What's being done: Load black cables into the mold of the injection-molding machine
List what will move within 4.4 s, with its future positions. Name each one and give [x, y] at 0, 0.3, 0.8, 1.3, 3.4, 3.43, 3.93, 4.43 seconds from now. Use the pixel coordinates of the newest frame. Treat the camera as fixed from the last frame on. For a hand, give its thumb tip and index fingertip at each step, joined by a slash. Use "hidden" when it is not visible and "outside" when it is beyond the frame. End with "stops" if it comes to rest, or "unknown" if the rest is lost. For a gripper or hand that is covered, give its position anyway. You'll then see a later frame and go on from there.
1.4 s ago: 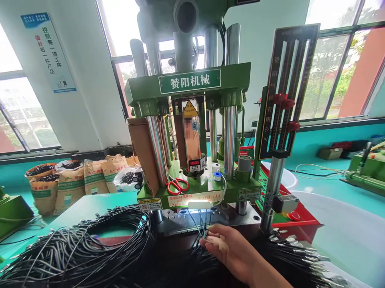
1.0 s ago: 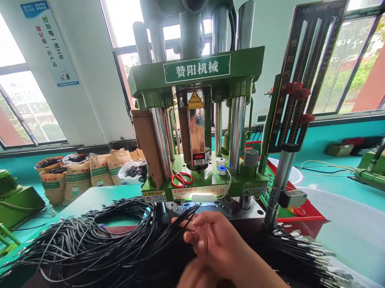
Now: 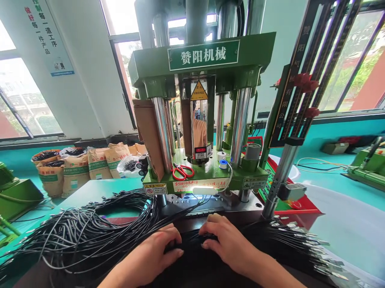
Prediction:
left hand: [180, 253]/[179, 250] [179, 246]/[176, 246] [181, 252]/[181, 243] [182, 254]/[183, 240] unknown
right hand: [206, 245]/[200, 237] [203, 237]/[200, 239] [202, 239]/[202, 239] [204, 231]/[200, 231] unknown

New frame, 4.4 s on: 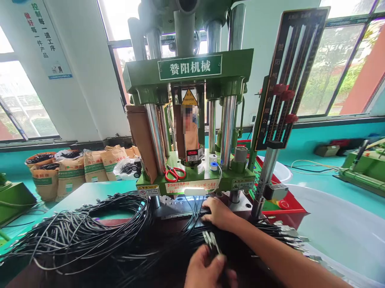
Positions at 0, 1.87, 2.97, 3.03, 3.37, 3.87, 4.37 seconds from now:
bunch of black cables with metal plugs: hidden [218, 264] [221, 268] [220, 268] [209, 260] [220, 269] [221, 269]
dark metal fixture bar: [188, 214] [223, 236] [229, 246] [228, 246] [239, 247] [237, 253] [236, 255]
right hand: [202, 215]/[203, 210] [238, 255]/[227, 242] [245, 260]/[231, 251] [244, 261]/[230, 251] [252, 260]/[236, 250] [252, 262]/[235, 253] [251, 265]/[237, 253]

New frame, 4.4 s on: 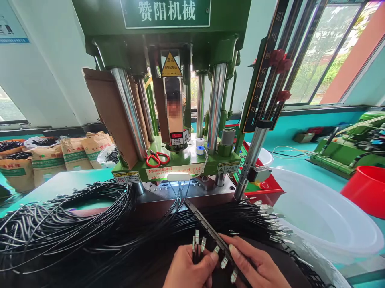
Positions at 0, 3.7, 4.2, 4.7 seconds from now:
bunch of black cables with metal plugs: [200, 252] [203, 267] [205, 270] hidden
left hand: [222, 249]/[214, 269] [197, 244]/[194, 255] [198, 247]/[197, 261] [180, 240]/[175, 257]

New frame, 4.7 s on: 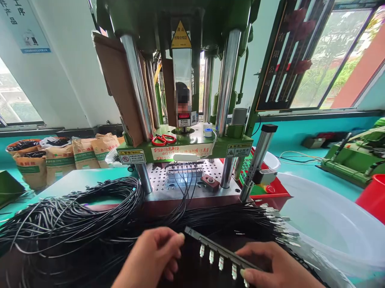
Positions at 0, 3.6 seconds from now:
bunch of black cables: [179, 210] [109, 188]
left hand: [190, 234]/[185, 251] [123, 176]/[115, 183]

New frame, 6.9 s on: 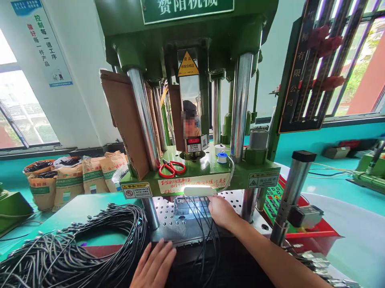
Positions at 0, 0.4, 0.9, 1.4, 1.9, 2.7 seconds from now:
bunch of black cables with metal plugs: [208, 236] [198, 230] [199, 229] [200, 231] [203, 231] [204, 233]
left hand: [177, 273]/[177, 241] [191, 207]/[192, 196] [188, 213]/[194, 198] [187, 212]/[193, 200] [191, 209]/[192, 196] [194, 207]/[193, 196]
right hand: [206, 203]/[207, 202] [197, 205]/[195, 207] [196, 203]/[198, 201] [191, 199]/[192, 197] [209, 201]/[209, 200] [202, 202]/[200, 196]

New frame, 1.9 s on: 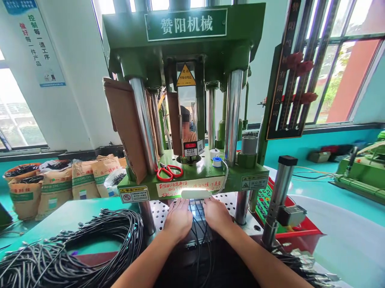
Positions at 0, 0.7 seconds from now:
right hand: [205, 203]/[205, 203] [199, 205]/[197, 199]

